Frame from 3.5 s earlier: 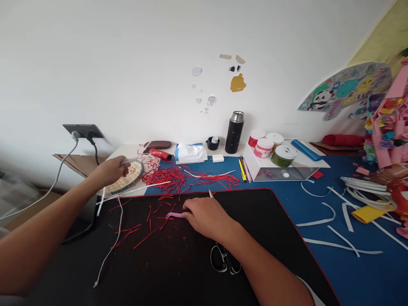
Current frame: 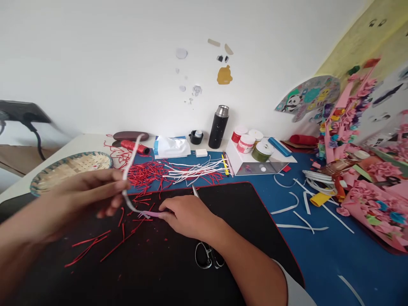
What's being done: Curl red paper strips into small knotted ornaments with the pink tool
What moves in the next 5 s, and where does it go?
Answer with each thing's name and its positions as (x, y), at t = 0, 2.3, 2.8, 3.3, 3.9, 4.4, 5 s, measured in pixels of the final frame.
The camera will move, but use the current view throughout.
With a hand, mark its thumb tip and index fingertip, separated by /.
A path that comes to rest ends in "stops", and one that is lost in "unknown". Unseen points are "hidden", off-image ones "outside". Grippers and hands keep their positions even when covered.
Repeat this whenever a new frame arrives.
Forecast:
single white strip: (126, 176) (163, 213) (160, 214) (159, 215) (160, 216) (160, 215) (162, 194)
black smartphone: hidden hidden (6, 227) (5, 233) (3, 233) outside outside
right hand: (159, 214)/(159, 213) (162, 202)/(163, 210) (158, 209)/(161, 217) (157, 210)/(160, 218) (157, 210)/(160, 219) (158, 209)/(161, 217) (158, 200)/(164, 208)

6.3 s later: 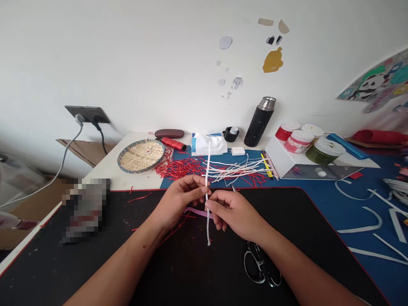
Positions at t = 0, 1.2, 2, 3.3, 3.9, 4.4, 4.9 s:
single white strip: (207, 194) (204, 200) (206, 190) (208, 183) (204, 184) stops
right hand: (203, 203)/(210, 213) (206, 199)/(206, 195) (204, 202)/(205, 202) (207, 191)/(213, 197) (203, 198)/(210, 205) (204, 196)/(206, 205) (203, 201)/(208, 212)

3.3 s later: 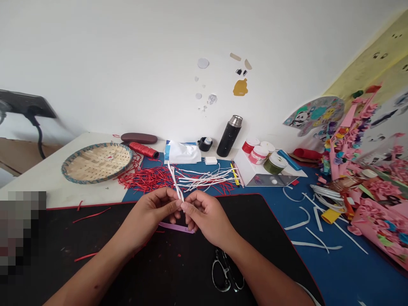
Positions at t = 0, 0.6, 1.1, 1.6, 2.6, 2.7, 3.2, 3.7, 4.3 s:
single white strip: (179, 194) (175, 196) (175, 196) (175, 198) (178, 204) (178, 205) (178, 203) (180, 209) (179, 212)
left hand: (188, 202)/(181, 205) (180, 195)/(181, 196) (183, 194)/(179, 202) (178, 197)/(174, 203) (182, 200)/(182, 200) (182, 200)/(182, 201) (178, 195)/(178, 195) (179, 196)/(180, 197) (179, 199)/(181, 199)
right hand: (178, 203)/(185, 208) (173, 210)/(181, 217) (175, 208)/(176, 218) (173, 213)/(178, 225) (180, 201)/(177, 221) (179, 201)/(177, 220) (180, 201)/(177, 218) (178, 205)/(174, 217) (176, 207)/(175, 221)

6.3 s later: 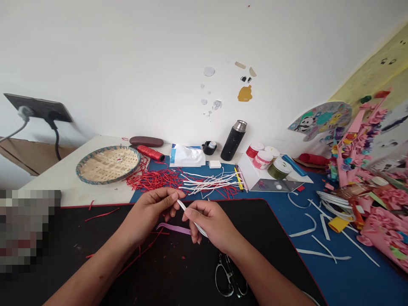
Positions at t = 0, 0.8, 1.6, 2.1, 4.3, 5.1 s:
single white strip: (187, 212) (187, 213) (193, 211) (190, 214) (181, 210) (178, 214)
left hand: (183, 195)/(183, 198) (179, 189)/(181, 187) (187, 204)/(188, 206) (183, 200)/(184, 199) unknown
right hand: (182, 209)/(184, 221) (182, 210)/(182, 222) (187, 203)/(186, 216) (183, 208)/(183, 221) (178, 212)/(178, 227) (176, 216)/(175, 232)

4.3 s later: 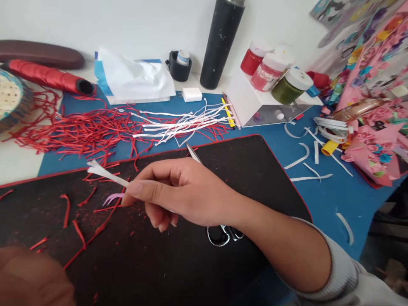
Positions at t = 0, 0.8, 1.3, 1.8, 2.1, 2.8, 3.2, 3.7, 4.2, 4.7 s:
single white strip: (121, 182) (115, 191) (139, 174) (144, 179) (142, 180) (138, 167) (138, 163) (134, 167) (133, 165) (118, 159)
right hand: (106, 192)/(125, 210) (95, 203)/(119, 221) (127, 174)/(130, 194) (127, 171)/(138, 189) (130, 173)/(136, 191) (141, 166)/(143, 183) (140, 165)/(143, 179) (139, 168)/(140, 183) (138, 167)/(144, 182) (140, 152)/(138, 177)

